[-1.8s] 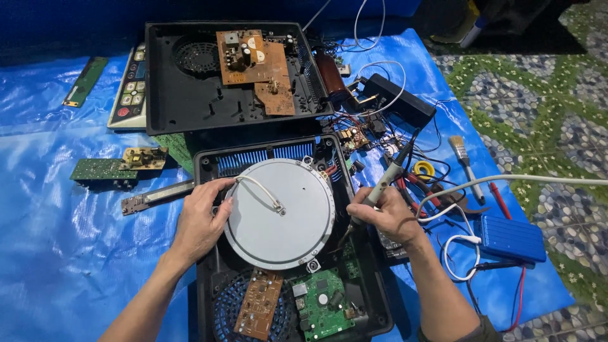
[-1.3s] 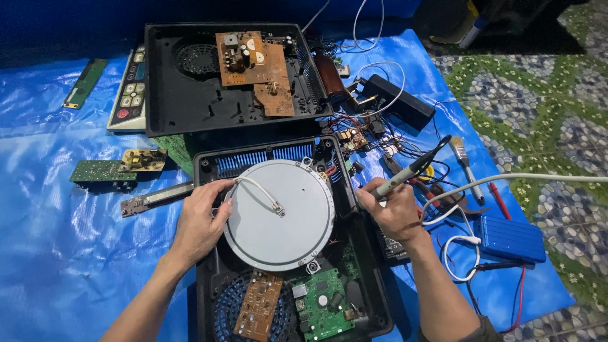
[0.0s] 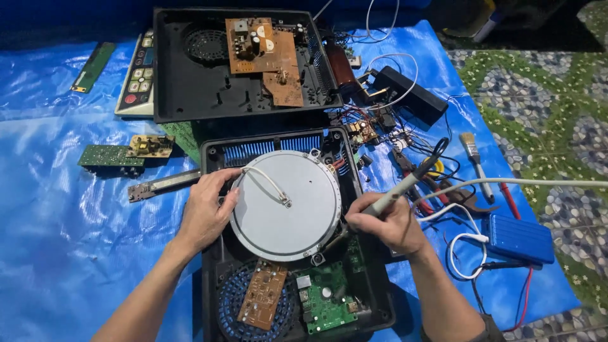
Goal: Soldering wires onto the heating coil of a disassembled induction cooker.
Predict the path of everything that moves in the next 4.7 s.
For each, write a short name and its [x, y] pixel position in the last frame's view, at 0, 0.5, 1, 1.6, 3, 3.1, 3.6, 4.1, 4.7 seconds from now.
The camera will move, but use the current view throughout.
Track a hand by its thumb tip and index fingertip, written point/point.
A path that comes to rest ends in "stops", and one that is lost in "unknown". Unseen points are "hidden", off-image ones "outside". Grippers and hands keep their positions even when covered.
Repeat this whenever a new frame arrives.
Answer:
grey soldering iron with black cord: [382, 202] [383, 200] [383, 200] [382, 201] [379, 199] [381, 199] [379, 205] [376, 210] [369, 207]
left hand: [237, 189]/[241, 173] [238, 189]/[240, 172] [238, 189]/[241, 173] [238, 189]/[241, 173] [237, 187]/[241, 172] [237, 189]/[240, 173] [233, 193]/[233, 176] [305, 265]/[301, 261] [300, 264]/[299, 260]

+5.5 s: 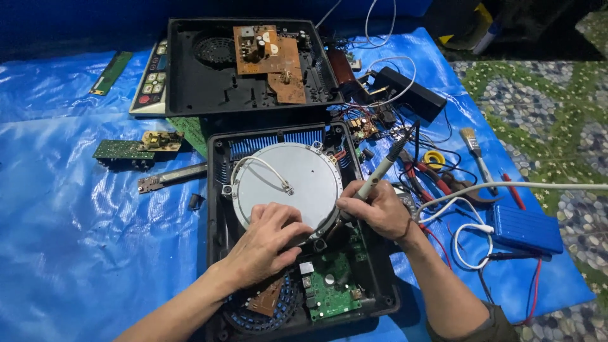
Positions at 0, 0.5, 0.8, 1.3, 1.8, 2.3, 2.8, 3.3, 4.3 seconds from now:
grey soldering iron with black cord: [367, 187] [367, 191] [369, 191] [391, 179] [388, 173] [402, 170] [400, 172] [421, 184] [361, 195]
right hand: [339, 202]/[339, 208] [338, 207]/[339, 214] [339, 206]/[339, 212] [362, 181]/[365, 197] [360, 177]/[367, 191] [376, 169]/[376, 190] [372, 175]/[364, 181] [389, 183]/[380, 181] [356, 206]/[356, 204]

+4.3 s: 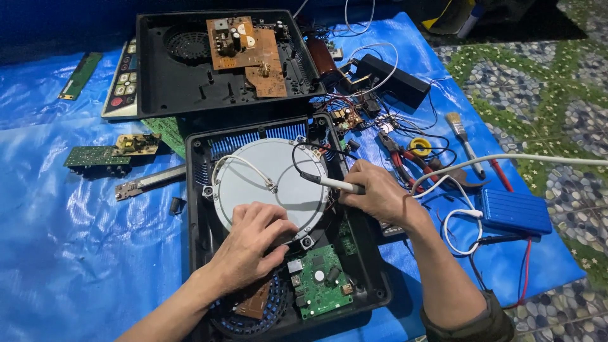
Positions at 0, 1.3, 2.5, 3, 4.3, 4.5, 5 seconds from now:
grey soldering iron with black cord: [348, 187] [347, 183] [347, 186] [347, 186] [382, 153] [355, 173] [359, 170]
right hand: [343, 199]/[343, 197] [340, 192]/[348, 193] [342, 193]/[341, 193] [341, 193]/[339, 191] [377, 156]/[357, 172] [342, 175]/[338, 185] [348, 168]/[340, 178]

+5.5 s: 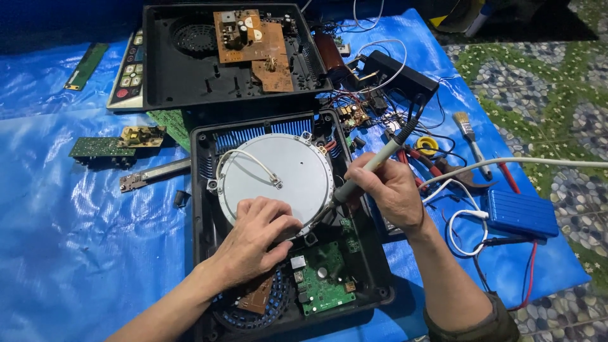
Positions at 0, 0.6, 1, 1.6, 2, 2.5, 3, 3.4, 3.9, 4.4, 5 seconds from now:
grey soldering iron with black cord: [367, 169] [360, 173] [352, 181] [354, 179] [355, 176] [355, 178] [361, 176] [355, 180] [345, 182] [358, 179] [333, 230]
left hand: [289, 242]/[297, 224] [290, 242]/[298, 226] [289, 241]/[297, 224] [294, 244]/[297, 226] [252, 209]/[241, 170] [251, 241]/[249, 178] stops
right hand: [355, 173]/[348, 179] [341, 185]/[339, 185] [331, 200]/[333, 198] [332, 197]/[334, 200] [332, 194]/[331, 190] [332, 195]/[330, 191] [334, 192]/[334, 190] [331, 197]/[329, 196] [324, 200]/[321, 194] [331, 194]/[330, 192] [309, 238]/[309, 240]

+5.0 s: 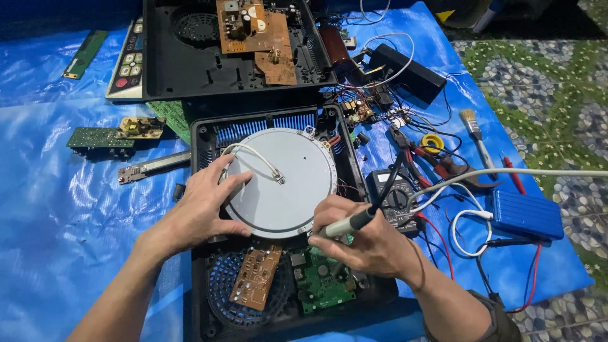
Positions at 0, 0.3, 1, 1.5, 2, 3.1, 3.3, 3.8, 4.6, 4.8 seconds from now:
grey soldering iron with black cord: [335, 229] [365, 198] [347, 181] [362, 180] [343, 207] [355, 174] [362, 175] [331, 231] [357, 220] [361, 201]
right hand: [310, 236]/[310, 239] [335, 211]/[338, 208] [324, 196]/[327, 196] [334, 190]/[337, 191] [315, 218]/[318, 217] [329, 185]/[335, 189] [332, 185]/[336, 190] [305, 243]/[313, 239] [323, 231]/[328, 230] [330, 206]/[333, 211]

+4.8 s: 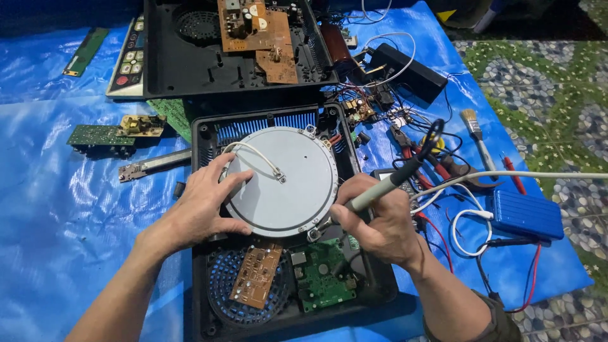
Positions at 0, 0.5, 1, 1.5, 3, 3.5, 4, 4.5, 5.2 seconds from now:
grey soldering iron with black cord: [364, 199] [354, 199] [352, 202] [349, 205] [393, 168] [390, 167] [420, 151] [400, 149] [392, 152]
left hand: [254, 237]/[254, 173] [251, 236]/[253, 174] [252, 235]/[253, 175] [252, 235]/[254, 174] [208, 178]/[211, 178] [206, 177]/[212, 178] [209, 178]/[209, 175] [213, 184]/[211, 179] [214, 184]/[213, 180]
right hand: [333, 205]/[335, 209] [329, 202]/[332, 207] [324, 206]/[328, 208] [321, 213]/[326, 214] [366, 169]/[363, 181] [365, 169]/[362, 180] [389, 145]/[387, 150] [372, 143]/[374, 140] [362, 148]/[365, 142]

